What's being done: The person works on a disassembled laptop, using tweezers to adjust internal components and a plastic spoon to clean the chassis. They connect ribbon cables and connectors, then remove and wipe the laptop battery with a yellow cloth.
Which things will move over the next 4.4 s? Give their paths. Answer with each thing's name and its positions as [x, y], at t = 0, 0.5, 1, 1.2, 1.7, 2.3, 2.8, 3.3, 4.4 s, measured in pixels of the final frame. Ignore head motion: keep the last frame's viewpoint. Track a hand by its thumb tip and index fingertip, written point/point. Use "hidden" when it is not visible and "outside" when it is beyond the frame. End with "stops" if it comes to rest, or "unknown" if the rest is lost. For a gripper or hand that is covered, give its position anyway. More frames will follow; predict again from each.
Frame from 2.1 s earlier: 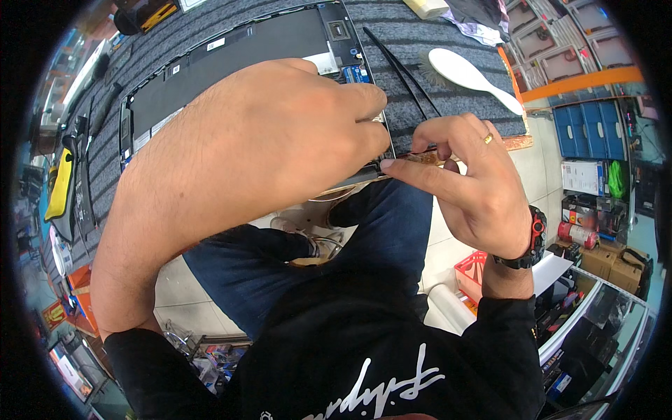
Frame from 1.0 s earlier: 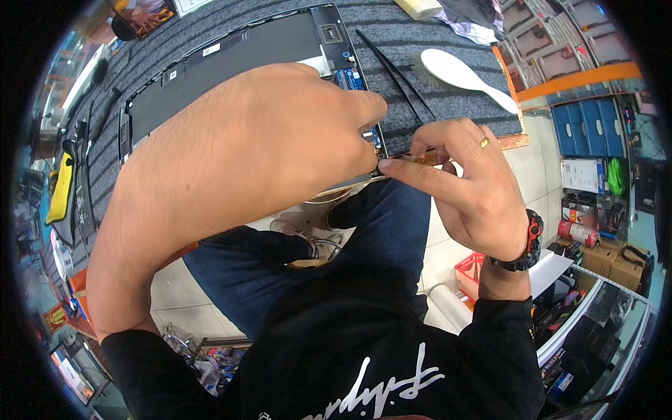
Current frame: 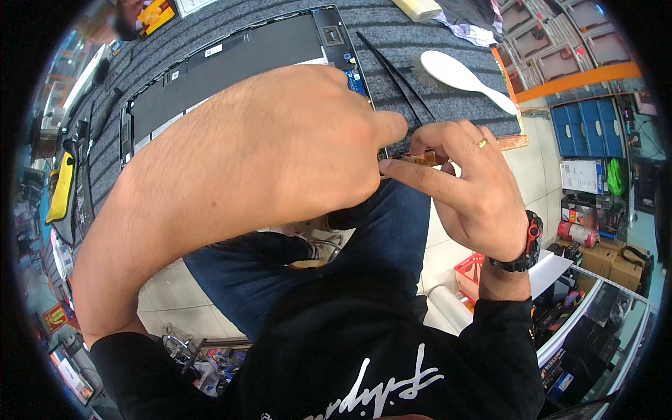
black and white antenna cable pair: hidden [377, 126] [390, 134] [395, 138] [488, 153] [449, 214] [462, 193] [443, 187] [297, 94]
left hand: [328, 176]/[335, 161] [331, 161]/[339, 149] [346, 150]/[357, 133] [352, 145]/[376, 117] [340, 244]/[357, 210] [343, 232]/[357, 176] [346, 229]/[358, 174] [353, 231]/[367, 174] [345, 222]/[363, 165]
right hand: [433, 179]/[395, 165] [417, 115]/[429, 94] [392, 149]/[388, 127] [382, 171]/[372, 147] [407, 167]/[412, 161] [389, 162]/[387, 141] [385, 157]/[381, 144] [381, 158]/[376, 140] [374, 140]/[377, 119]

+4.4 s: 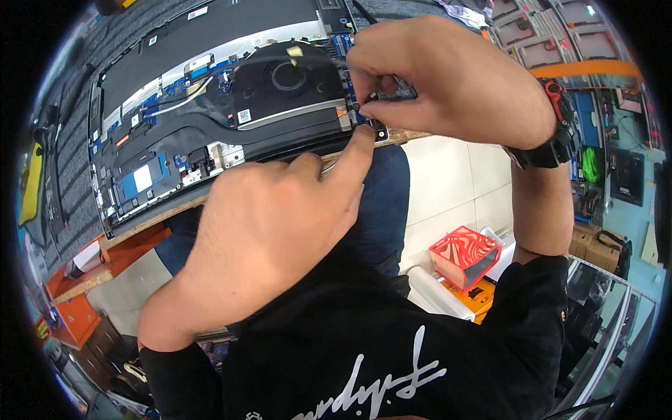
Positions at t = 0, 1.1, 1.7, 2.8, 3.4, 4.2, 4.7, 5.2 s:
black and white antenna cable pair: [289, 55] [338, 52] [321, 52] [342, 73] [352, 84] [348, 75] [345, 70] [348, 75]
left hand: [334, 195]/[356, 132] [337, 42]/[343, 26] [305, 48]/[308, 36] [333, 69]/[340, 58] [350, 72]/[351, 60] [350, 79]/[354, 64] [332, 66]/[336, 46] [351, 63]/[348, 44]
right hand: [370, 105]/[374, 85] [419, 126]/[404, 100] [415, 123]/[368, 103] [423, 142]/[371, 114] [369, 165]/[364, 121] stops

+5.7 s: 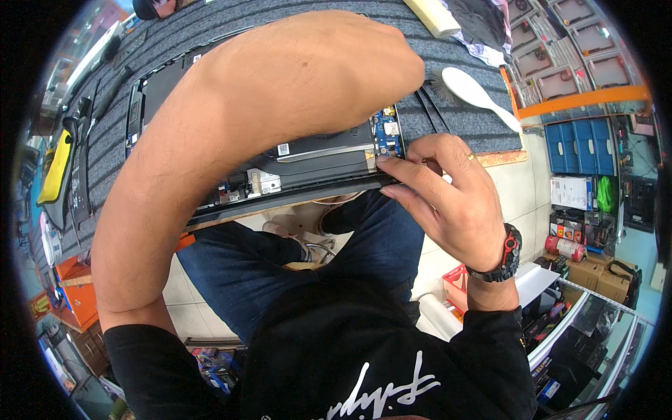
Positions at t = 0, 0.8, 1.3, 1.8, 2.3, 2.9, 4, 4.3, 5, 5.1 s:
black and white antenna cable pair: [376, 111] [373, 105] [373, 102] [374, 107] [369, 95] [364, 82] [369, 91] [366, 90] stops
left hand: [372, 105]/[386, 85] [379, 93]/[361, 82] [388, 79]/[382, 73] [394, 77]/[398, 68] [383, 74]/[380, 66] [365, 64]/[346, 63] [368, 66]/[362, 57] [365, 72]/[351, 64] [375, 64]/[382, 58] [355, 67]/[363, 61]
right hand: [393, 196]/[387, 163] [393, 195]/[386, 163] [393, 195]/[387, 163] [393, 195]/[388, 164] [393, 195]/[387, 164] [396, 198]/[393, 158] [408, 133]/[381, 106] [408, 135]/[382, 107] [419, 128]/[380, 106] [413, 130]/[381, 106]

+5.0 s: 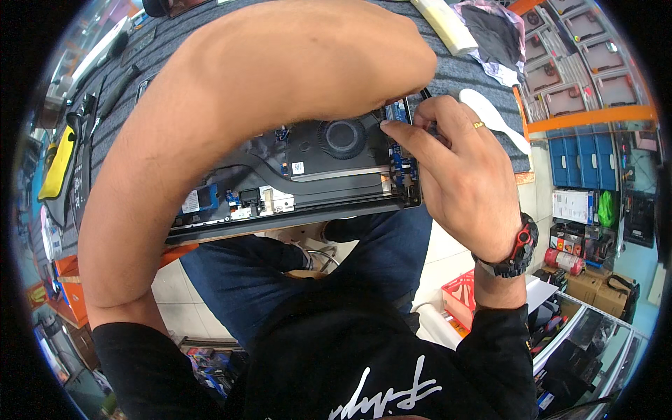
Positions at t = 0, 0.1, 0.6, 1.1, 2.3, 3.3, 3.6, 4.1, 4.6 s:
black and white antenna cable pair: [381, 110] [381, 109] [368, 103] [365, 100] [364, 102] [356, 101] [357, 101] [332, 90] [332, 89]
left hand: [399, 88]/[404, 81] [376, 88]/[384, 81] [357, 89]/[367, 75] [353, 86]/[362, 76] [352, 84]/[354, 81] [337, 86]/[346, 79] [333, 86]/[344, 77] [300, 92]/[313, 70] [299, 80]/[302, 65]
right hand: [433, 150]/[396, 126] [427, 151]/[397, 126] [444, 141]/[411, 113] [427, 138]/[387, 111] [425, 134]/[385, 111] [426, 135]/[384, 110] [425, 135]/[387, 111] [421, 125]/[386, 106] [351, 92]/[346, 72]

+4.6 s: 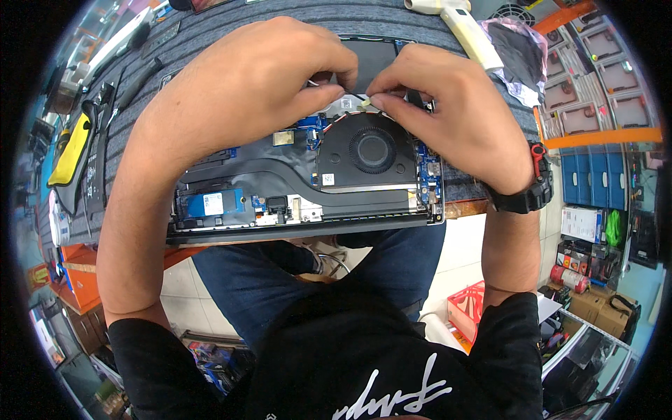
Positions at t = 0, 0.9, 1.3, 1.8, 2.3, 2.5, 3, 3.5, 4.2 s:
black and white antenna cable pair: [363, 101] [362, 98] [358, 97] [367, 101] [361, 101] [367, 100] [357, 96] [352, 94] [348, 98]
left hand: [332, 90]/[335, 74] [336, 89]/[336, 78] [342, 83]/[341, 72] [343, 99]/[353, 85] [344, 97]/[353, 85] [343, 95]/[352, 83] [334, 89]/[343, 77] [328, 86]/[339, 76] [322, 95]/[336, 85]
right hand: [382, 105]/[378, 85] [388, 101]/[374, 86] [386, 102]/[365, 91] [388, 108]/[387, 86] [378, 111]/[385, 88] [389, 101]/[387, 89] [408, 102]/[377, 96] [409, 107]/[367, 105] [402, 109]/[370, 102]

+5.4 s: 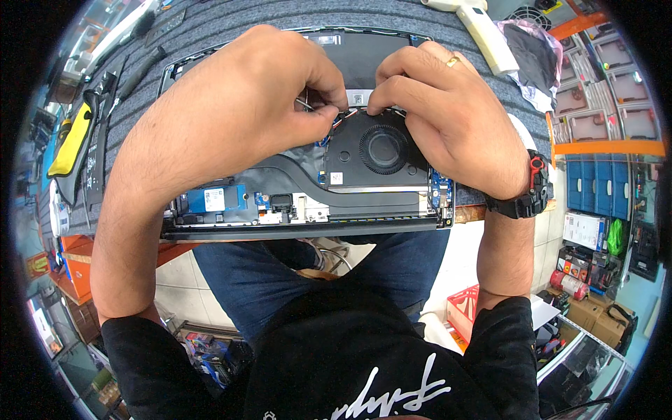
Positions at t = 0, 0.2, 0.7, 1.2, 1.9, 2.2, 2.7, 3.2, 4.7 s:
black and white antenna cable pair: [356, 107] [356, 106] [357, 107] [358, 107] [350, 111] [346, 113] [346, 113] [337, 123] [315, 133]
left hand: [315, 111]/[323, 99] [316, 112]/[323, 100] [319, 114]/[323, 103] [317, 123]/[324, 111] [314, 123]/[328, 110] [304, 124]/[320, 109] [306, 131]/[322, 117] [294, 138]/[315, 118] [279, 158]/[279, 127]
right hand: [420, 111]/[388, 104] [420, 111]/[388, 104] [421, 112]/[388, 103] [420, 111]/[386, 104] [406, 108]/[372, 96] [408, 111]/[370, 99] [411, 113]/[370, 103] [405, 104]/[364, 94] [346, 146]/[332, 125]

